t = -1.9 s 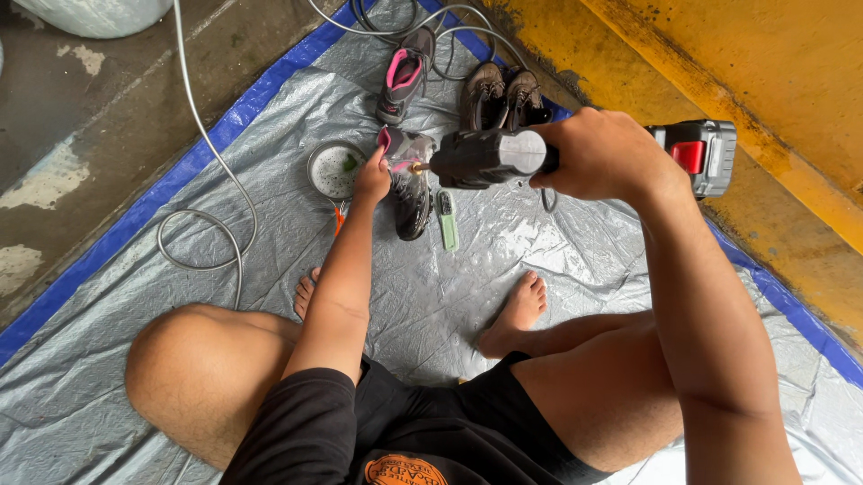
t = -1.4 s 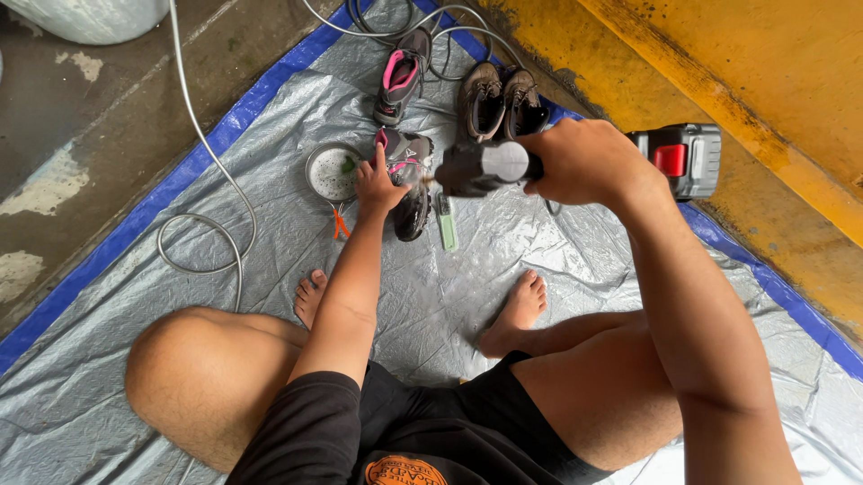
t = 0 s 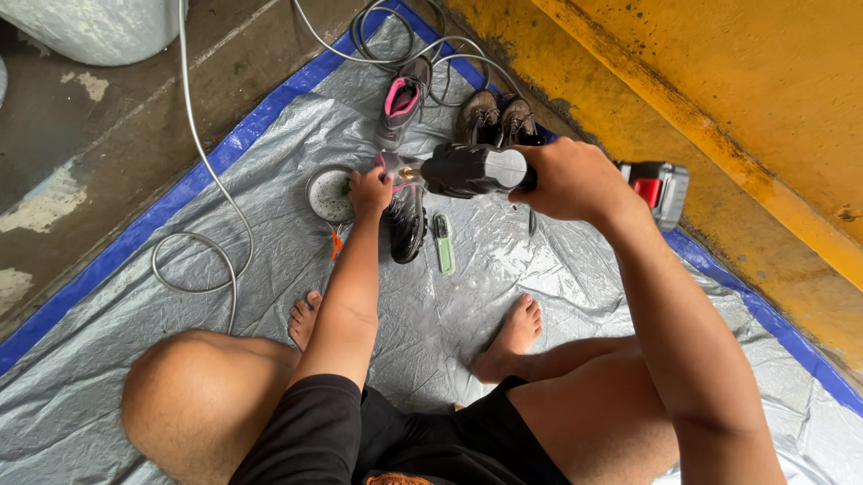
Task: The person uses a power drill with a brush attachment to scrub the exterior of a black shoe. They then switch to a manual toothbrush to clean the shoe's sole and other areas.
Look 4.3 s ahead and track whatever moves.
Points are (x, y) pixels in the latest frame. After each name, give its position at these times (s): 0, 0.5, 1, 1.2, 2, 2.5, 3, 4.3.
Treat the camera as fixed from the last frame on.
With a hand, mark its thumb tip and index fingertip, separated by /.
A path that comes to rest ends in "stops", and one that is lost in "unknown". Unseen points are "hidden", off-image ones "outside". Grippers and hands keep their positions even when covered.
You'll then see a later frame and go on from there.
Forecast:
black and pink shoe: (405, 209) (408, 210) (413, 203) (416, 186) (403, 185) (392, 189) (389, 199) (400, 187)
black cordless pressure washer gun: (529, 175) (544, 172) (560, 169) (577, 165) (554, 173) (525, 163) (489, 229) (486, 240)
left hand: (393, 173)/(383, 169) (407, 166)/(385, 159) (407, 173)/(396, 153) (406, 174)/(411, 149) (402, 174)/(410, 137) (397, 161)/(374, 138) (398, 176)/(362, 158) (400, 216)/(377, 194)
right hand: (506, 198)/(510, 158) (520, 194)/(530, 168) (534, 192)/(553, 174) (561, 193)/(591, 174) (538, 204)/(555, 173) (507, 194)/(519, 154) (472, 253)/(488, 256) (471, 259)/(467, 236)

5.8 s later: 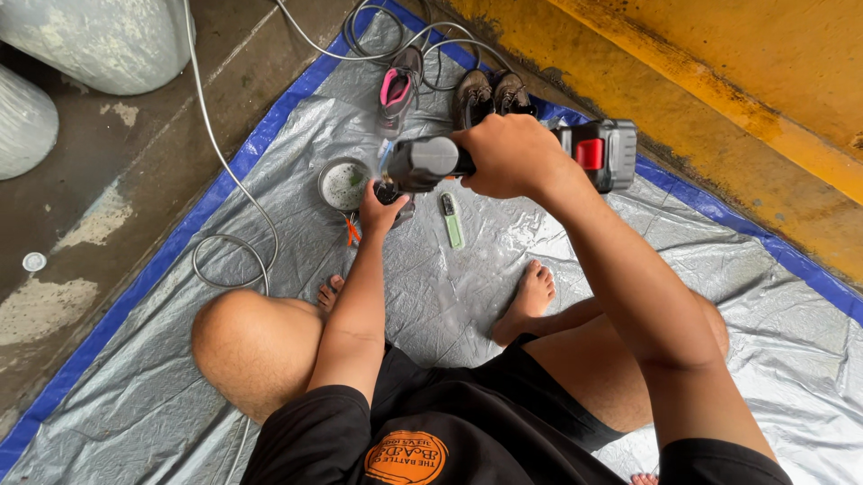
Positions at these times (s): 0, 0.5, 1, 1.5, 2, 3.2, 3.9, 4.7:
black and pink shoe: (391, 197) (394, 192) (402, 198) (415, 203) (420, 202) (403, 189) (396, 171) (396, 169)
black cordless pressure washer gun: (479, 159) (500, 157) (515, 165) (515, 153) (508, 156) (490, 206) (498, 203) (512, 189)
left hand: (406, 197)/(372, 179) (406, 208)/(383, 181) (396, 234)/(386, 190) (408, 250)/(396, 203) (408, 253)/(403, 194) (409, 169)/(383, 162) (393, 166)/(363, 116) (391, 158)/(370, 111)
right hand: (465, 184)/(461, 157) (480, 180)/(489, 164) (503, 175)/(500, 169) (504, 173)/(502, 153) (496, 168)/(491, 154) (473, 226)/(484, 231) (511, 224)/(503, 193) (506, 211)/(521, 197)

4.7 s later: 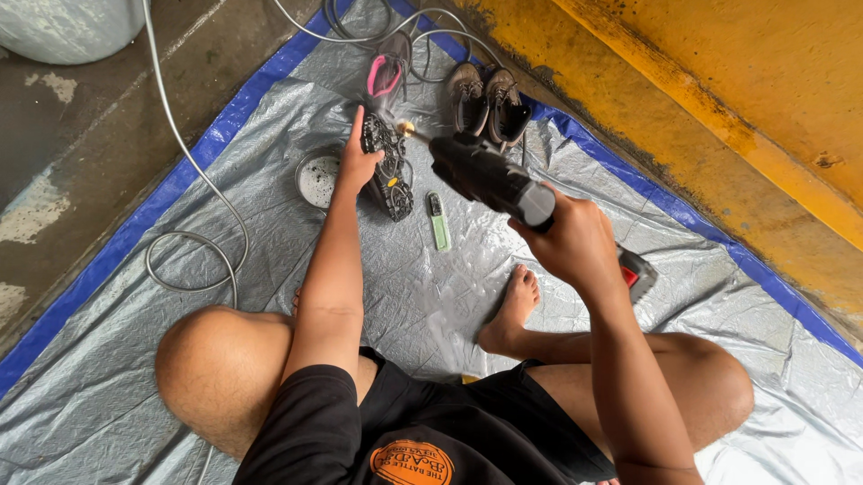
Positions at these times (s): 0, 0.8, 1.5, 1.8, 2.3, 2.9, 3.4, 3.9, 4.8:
black and pink shoe: (387, 166) (393, 190) (409, 181) (413, 175) (414, 171) (420, 197) (419, 202) (418, 208) (428, 187)
black cordless pressure washer gun: (519, 198) (492, 195) (494, 118) (488, 103) (520, 103) stops
left hand: (382, 153)/(360, 101) (386, 179)/(367, 142) (405, 147)/(386, 129) (403, 141)/(385, 124) (402, 143)/(387, 126) (414, 189)/(398, 154) (406, 171)/(394, 147) (401, 168)/(394, 150) (428, 209)/(400, 135)
right hand: (522, 226)/(537, 212) (480, 208)/(484, 215) (501, 109)/(502, 128) (491, 85)/(491, 112) (453, 127)/(458, 118) (425, 188)/(437, 159) (423, 178)/(437, 148) (428, 174)/(431, 155) (446, 157)/(452, 143)

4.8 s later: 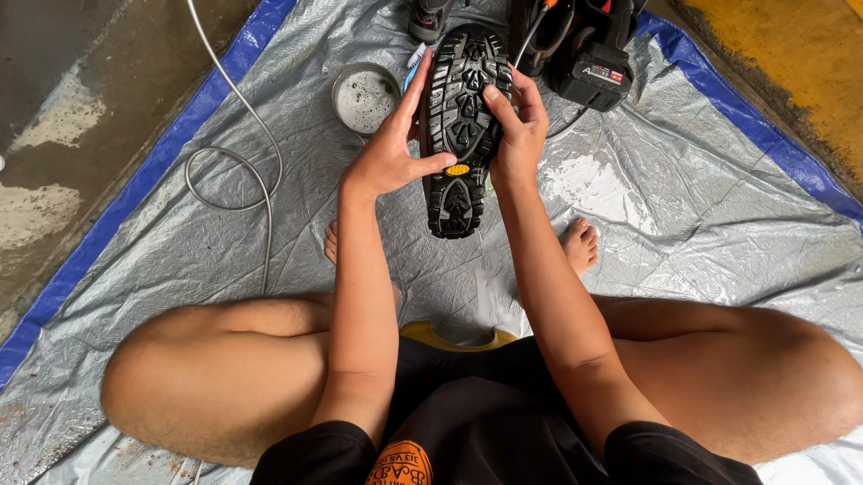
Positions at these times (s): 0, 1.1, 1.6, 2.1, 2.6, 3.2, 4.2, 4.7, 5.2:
black and pink shoe: (462, 129) (462, 111) (463, 116) (455, 123) (451, 120) (452, 136) (424, 166) (437, 169) (442, 171)
blue brush with white bristles: (411, 71) (411, 71) (411, 71) (411, 71) (411, 71) (411, 71) (417, 78) (459, 59) (482, 109)
left hand: (459, 158)/(429, 54) (455, 127)/(435, 45) (436, 92)/(438, 42) (448, 111)/(437, 55) (444, 139)/(438, 83) (451, 138)/(439, 89) (409, 155)/(395, 133) (424, 150)/(411, 130) (431, 153)/(415, 130)
right hand: (490, 89)/(501, 70) (481, 119)/(514, 73) (479, 120)/(513, 76) (471, 119)/(498, 78) (466, 132)/(489, 93) (467, 141)/(486, 105) (411, 88)/(419, 103) (465, 62)/(460, 60) (491, 83)/(475, 121)

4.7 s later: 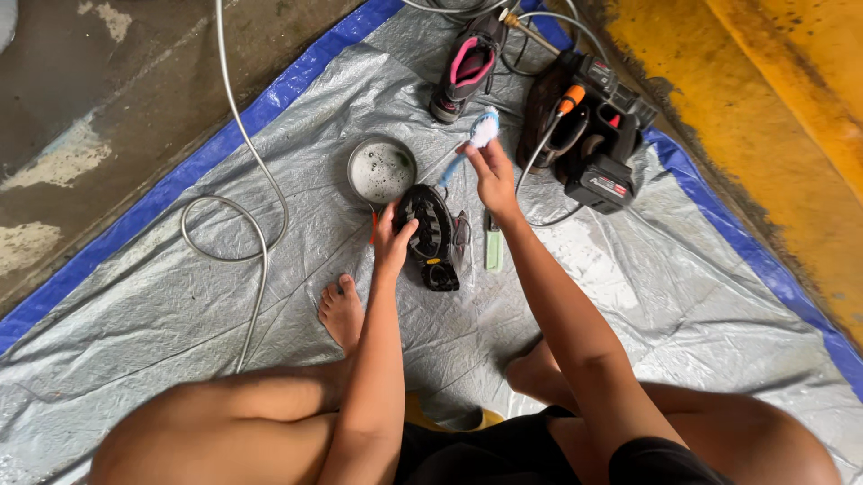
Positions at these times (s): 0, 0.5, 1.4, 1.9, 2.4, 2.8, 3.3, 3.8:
black and pink shoe: (430, 237) (435, 241) (417, 241) (418, 240) (427, 241) (450, 238) (456, 242) (460, 243)
blue brush with white bristles: (467, 150) (480, 252) (384, 173) (392, 174) (423, 180) (509, 245) (515, 266) (529, 255)
left hand: (419, 217)/(407, 196) (427, 224)/(412, 199) (405, 228)/(392, 203) (403, 225)/(391, 201) (417, 229)/(407, 205) (450, 224)/(447, 183) (459, 226)/(457, 186) (463, 231)/(457, 189)
right hand: (469, 145)/(464, 142) (495, 175)/(475, 204) (404, 171)/(403, 174) (409, 169)/(401, 174) (426, 161)/(420, 156) (474, 186)/(505, 193) (462, 214)/(496, 213) (482, 192)/(513, 207)

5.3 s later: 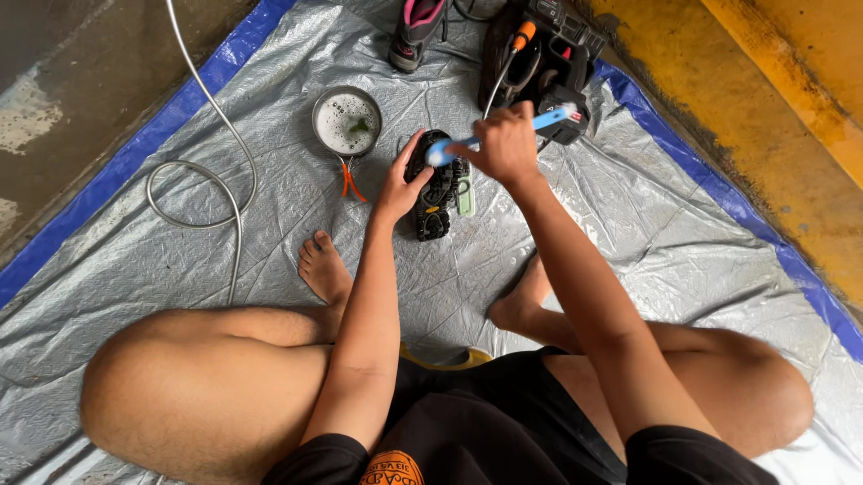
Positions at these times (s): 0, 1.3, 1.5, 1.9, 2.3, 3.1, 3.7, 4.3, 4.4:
black and pink shoe: (436, 185) (442, 186) (439, 183) (441, 187) (442, 187) (444, 186) (440, 202) (444, 193) (445, 179)
blue brush with white bristles: (499, 133) (493, 152) (493, 149) (487, 159) (495, 154) (503, 147) (499, 173) (507, 144) (506, 138)
left hand: (431, 170)/(423, 129) (442, 175)/(431, 135) (438, 167)/(426, 130) (443, 187)/(432, 130) (442, 187)/(431, 131) (445, 189)/(432, 131) (451, 187)/(431, 150) (449, 182)/(438, 146) (450, 172)/(437, 137)
right hand: (445, 152)/(480, 142) (448, 156)/(482, 153) (444, 157)/(478, 152) (440, 160)/(472, 164) (448, 159)/(481, 162) (463, 136)/(483, 148) (450, 168)/(472, 170) (454, 143)/(488, 147) (454, 139)/(490, 142)

